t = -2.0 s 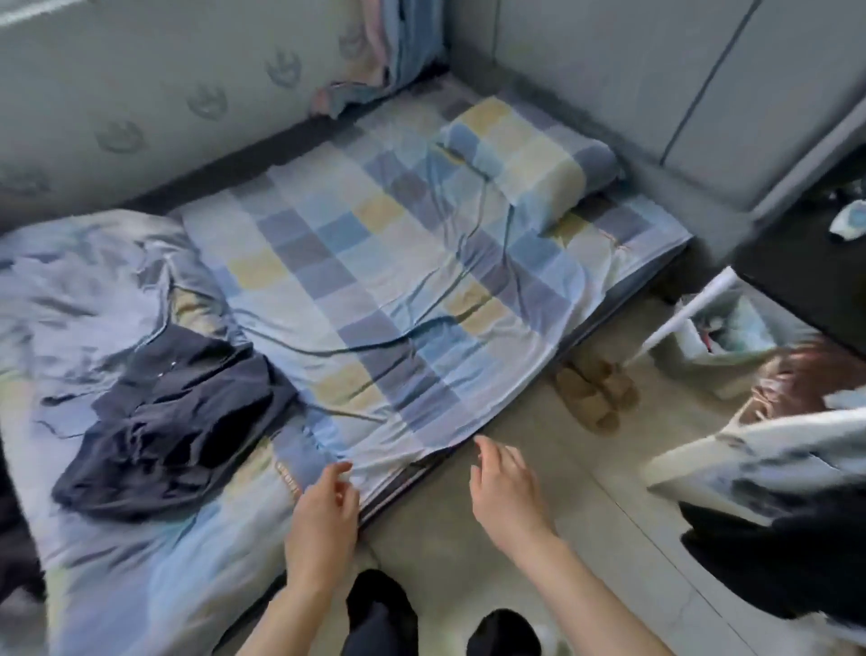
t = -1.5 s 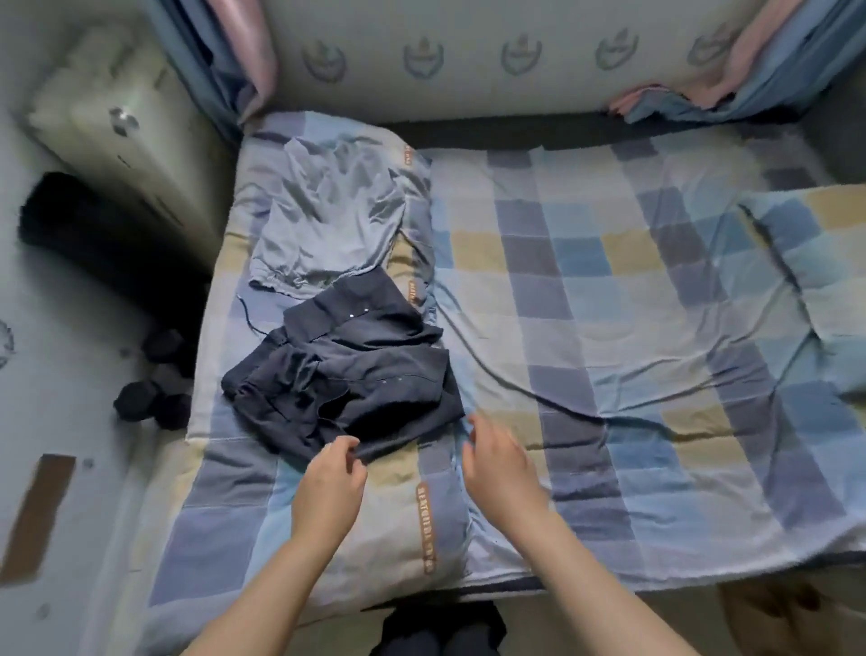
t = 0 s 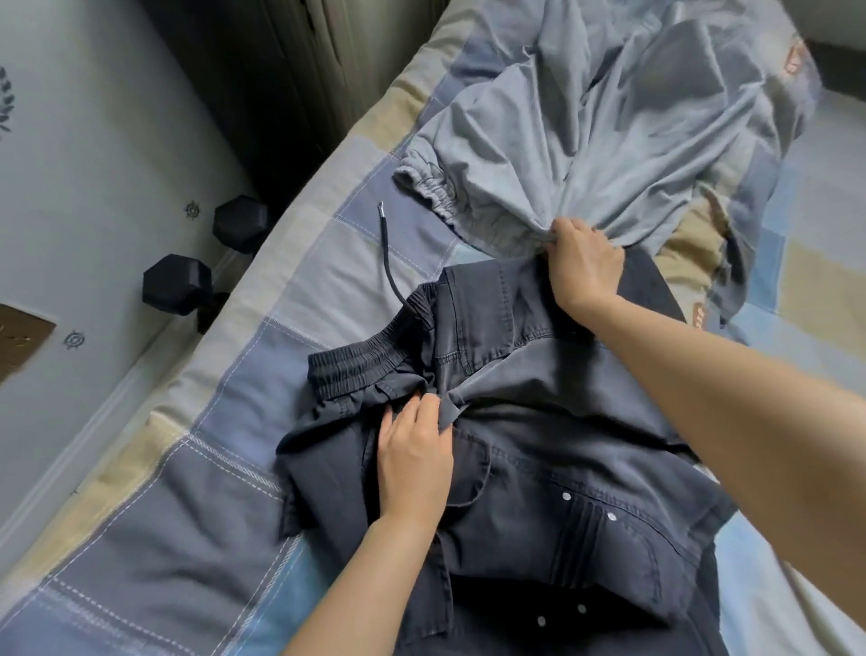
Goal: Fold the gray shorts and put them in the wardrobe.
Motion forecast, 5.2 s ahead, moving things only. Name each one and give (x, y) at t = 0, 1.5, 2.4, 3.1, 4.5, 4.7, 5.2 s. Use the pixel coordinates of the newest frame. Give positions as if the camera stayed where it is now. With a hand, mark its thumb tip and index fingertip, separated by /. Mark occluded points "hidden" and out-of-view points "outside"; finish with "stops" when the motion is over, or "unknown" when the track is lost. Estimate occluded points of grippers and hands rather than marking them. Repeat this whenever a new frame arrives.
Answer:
dark gray cargo shorts: (514, 467) outside stops
left hand: (442, 436)/(437, 424) outside unknown

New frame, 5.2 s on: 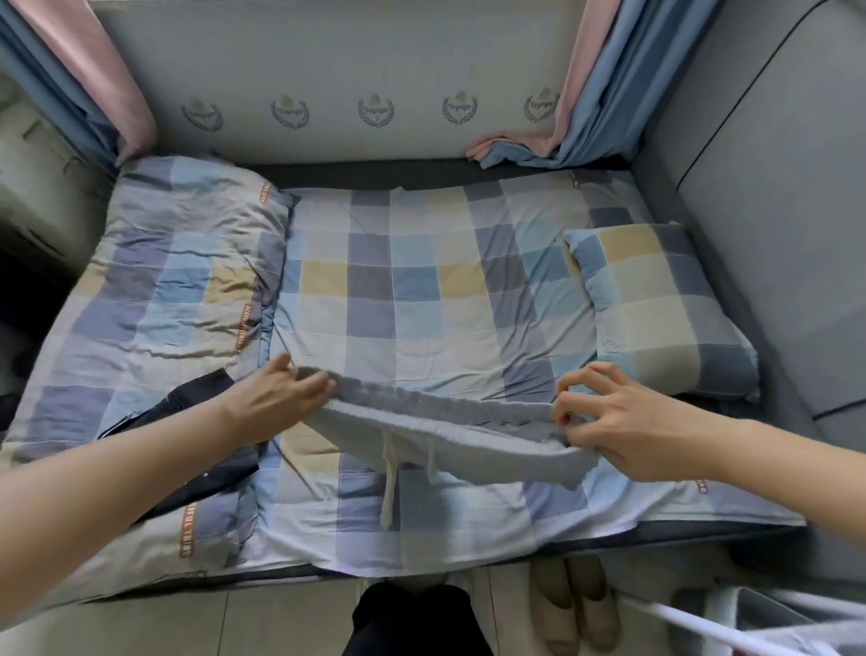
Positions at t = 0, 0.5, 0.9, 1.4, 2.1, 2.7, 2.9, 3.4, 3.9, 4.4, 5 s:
light gray drawstring shorts: (447, 440) (443, 418) (421, 392) (403, 444) (402, 458) (399, 414) (399, 414) (400, 415) (401, 405) (404, 419) (402, 416)
left hand: (273, 402)/(308, 388) (287, 380)/(271, 374) (269, 383)/(261, 374) (260, 426)/(270, 420) (322, 385)/(324, 376) (390, 466)/(402, 465) (388, 508)/(393, 500) (402, 495)/(404, 493) (401, 417)/(397, 420) (396, 379)/(382, 356) (466, 435)/(461, 443)
right hand: (600, 445)/(584, 450) (599, 356)/(630, 359) (589, 386)/(583, 388) (550, 383)/(545, 394) (473, 362)/(474, 359) (433, 429)/(412, 421) (422, 448)/(405, 441) (424, 451)/(408, 442) (427, 449)/(418, 437) (429, 428)/(425, 411) (488, 456)/(490, 454)

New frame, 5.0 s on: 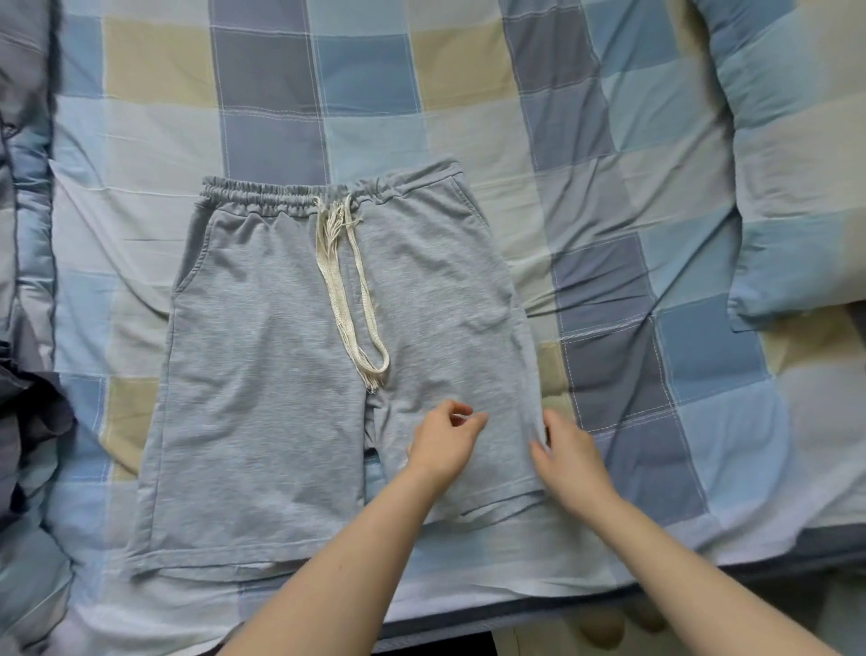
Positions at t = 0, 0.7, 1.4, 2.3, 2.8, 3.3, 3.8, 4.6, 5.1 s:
light gray drawstring shorts: (349, 372) (325, 371) (253, 385) (240, 380) (236, 374) (253, 396) (255, 389) (260, 390) (265, 384)
left hand: (491, 412)/(477, 420) (462, 458)/(455, 476) (212, 512)/(190, 536) (137, 538)/(119, 533) (146, 535)/(153, 533) (237, 587)/(237, 526) (350, 575)/(318, 499) (330, 636)/(331, 622) (364, 608)/(355, 572)
right hand: (532, 439)/(534, 433) (439, 255)/(442, 240) (262, 194)/(257, 174) (355, 368)/(359, 355) (351, 516)/(353, 558) (369, 515)/(368, 498) (395, 462)/(403, 466) (389, 542)/(393, 547) (351, 444)/(371, 443)

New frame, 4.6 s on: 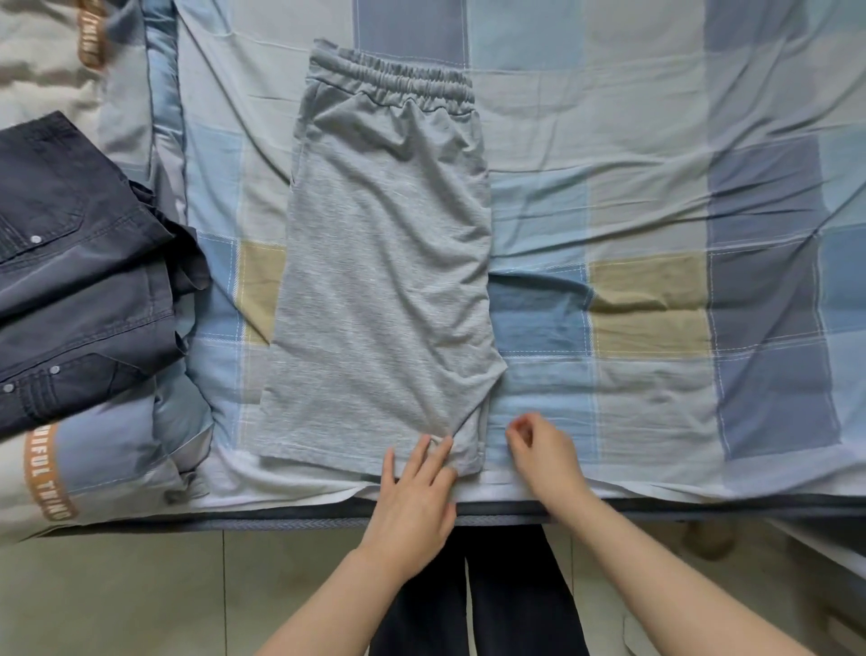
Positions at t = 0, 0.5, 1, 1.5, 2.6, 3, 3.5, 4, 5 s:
light gray drawstring shorts: (386, 271) (390, 265) (376, 268) (376, 261) (404, 254) (409, 253) stops
left hand: (451, 501)/(450, 491) (478, 484)/(472, 452) (371, 471)/(387, 449) (273, 353)/(322, 340) (283, 363)/(320, 314) (305, 297)/(369, 289) (310, 309)/(362, 298) (280, 290)/(288, 290) (321, 226)/(304, 237)
right hand: (509, 429)/(510, 435) (478, 332)/(498, 333) (465, 390)/(425, 361) (435, 364)/(401, 355) (534, 311)/(495, 276) (497, 283)/(460, 269) (506, 278)/(459, 274) (508, 234)/(513, 248) (482, 202)/(492, 220)

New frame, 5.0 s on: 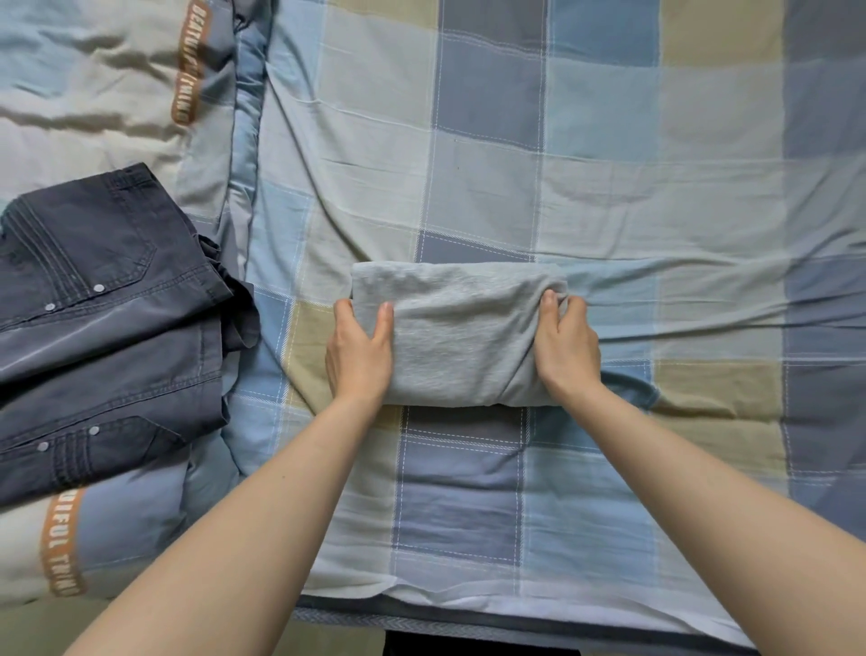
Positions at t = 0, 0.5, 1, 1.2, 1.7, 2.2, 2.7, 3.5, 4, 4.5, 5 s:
light gray drawstring shorts: (463, 333) (501, 414) (499, 428) (491, 421) (567, 469) hidden hidden hidden hidden hidden hidden
left hand: (383, 300)/(362, 306) (387, 368)/(371, 359) (424, 423)/(400, 367) (440, 418)/(418, 364) (488, 451)/(455, 386) unknown
right hand: (553, 292)/(557, 307) (577, 356)/(584, 353) (554, 426)/(560, 368) (535, 414)/(541, 353) (612, 445)/(626, 368) unknown

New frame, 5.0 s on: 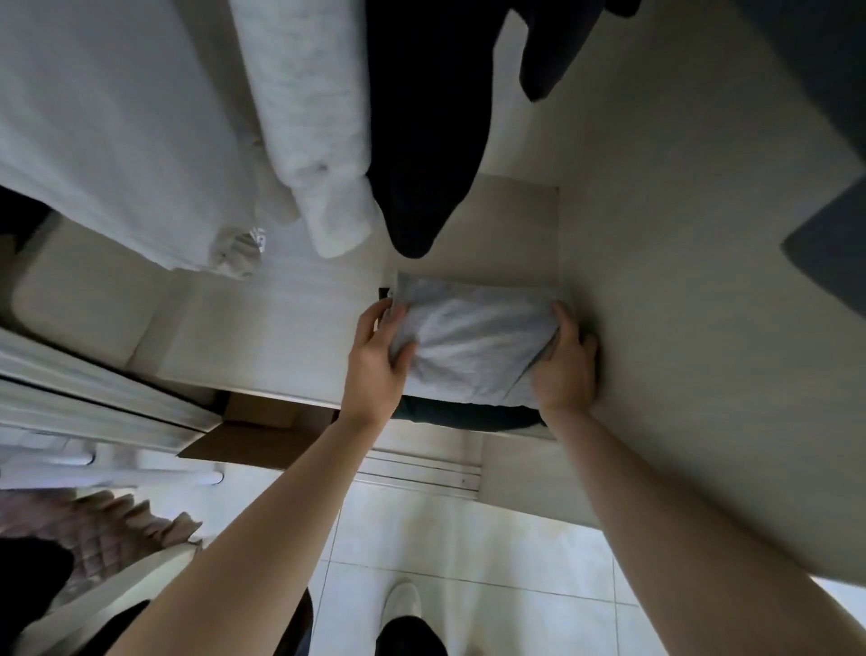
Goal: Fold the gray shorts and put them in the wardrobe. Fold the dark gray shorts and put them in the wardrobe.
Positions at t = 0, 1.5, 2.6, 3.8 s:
light gray drawstring shorts: (474, 341) (515, 416) hidden hidden
left hand: (411, 341)/(402, 305) outside unknown
right hand: (551, 340)/(561, 303) (529, 610)/(525, 549) unknown

